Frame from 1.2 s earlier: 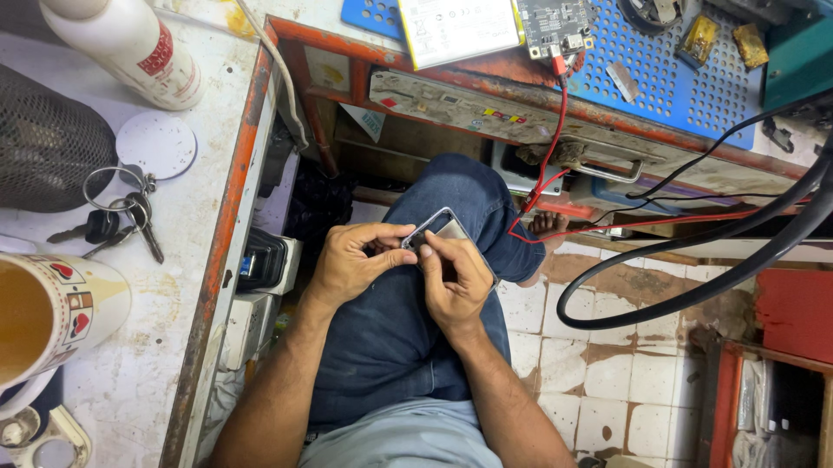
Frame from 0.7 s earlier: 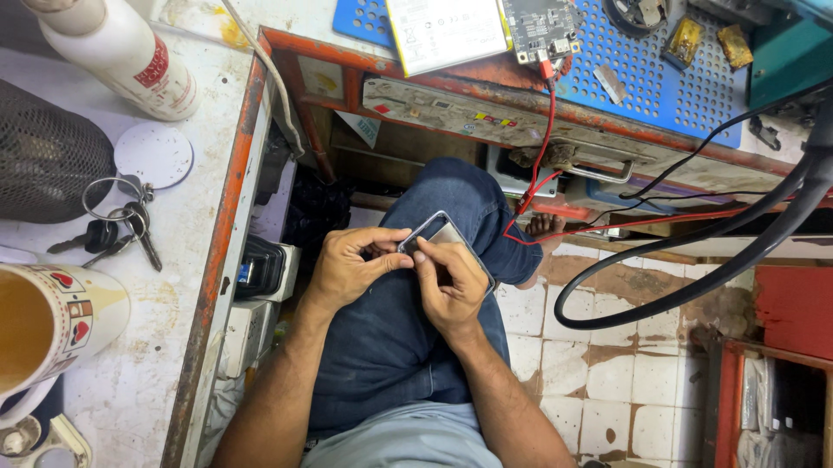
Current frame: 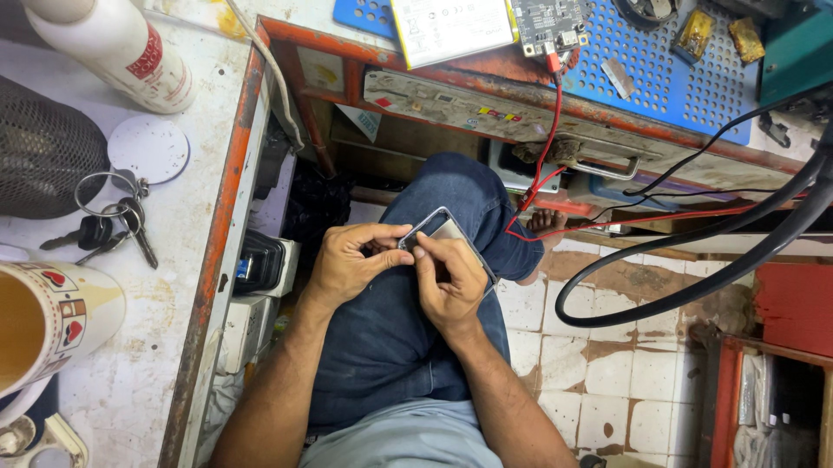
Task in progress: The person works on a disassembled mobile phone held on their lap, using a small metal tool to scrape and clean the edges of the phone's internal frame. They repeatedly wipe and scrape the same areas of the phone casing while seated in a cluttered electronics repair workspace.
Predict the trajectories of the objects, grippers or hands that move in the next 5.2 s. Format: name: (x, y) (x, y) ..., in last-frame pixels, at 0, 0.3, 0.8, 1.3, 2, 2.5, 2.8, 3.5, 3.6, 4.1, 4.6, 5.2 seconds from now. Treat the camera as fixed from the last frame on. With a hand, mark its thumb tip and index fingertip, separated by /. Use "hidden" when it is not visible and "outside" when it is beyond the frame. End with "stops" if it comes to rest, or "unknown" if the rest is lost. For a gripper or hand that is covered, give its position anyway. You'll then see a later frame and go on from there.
phone frame with silver metal plate: (448, 244) (449, 245) (450, 246) (449, 247) (450, 247) (446, 247) (441, 252) (440, 250) (441, 250) (472, 203) (508, 36) outside
small metal scraping tool: hidden hidden hidden hidden hidden hidden hidden hidden hidden hidden (477, 233) (467, 282)
left hand: (412, 256)/(410, 224) (410, 257)/(407, 224) (410, 257)/(410, 224) (411, 258)/(411, 223) (411, 259)/(411, 225) (413, 264)/(405, 224) (389, 223)/(390, 221) (406, 227)/(404, 222) (400, 217)/(398, 214) (381, 204)/(388, 197) (414, 124)/(414, 115) outside
right hand: (419, 248)/(421, 235) (415, 250)/(416, 238) (415, 249)/(414, 237) (416, 249)/(414, 237) (416, 249)/(412, 239) (426, 249)/(423, 237) (446, 244)/(441, 232) (461, 262)/(464, 245) (491, 267)/(480, 261) (536, 262)/(538, 229) (472, 264)/(471, 237) (463, 298)/(458, 280)

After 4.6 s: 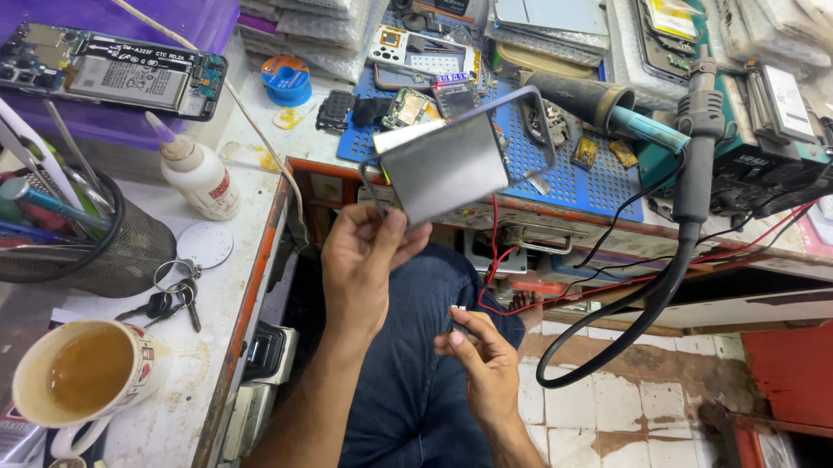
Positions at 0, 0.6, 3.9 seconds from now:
phone frame with silver metal plate: (456, 161) (427, 93) hidden
small metal scraping tool: (457, 309) (455, 360) hidden
left hand: (394, 221)/(395, 215) (379, 86)/(378, 100) (587, 216)/(577, 196)
right hand: (454, 337)/(452, 314) (453, 376)/(447, 359) unknown

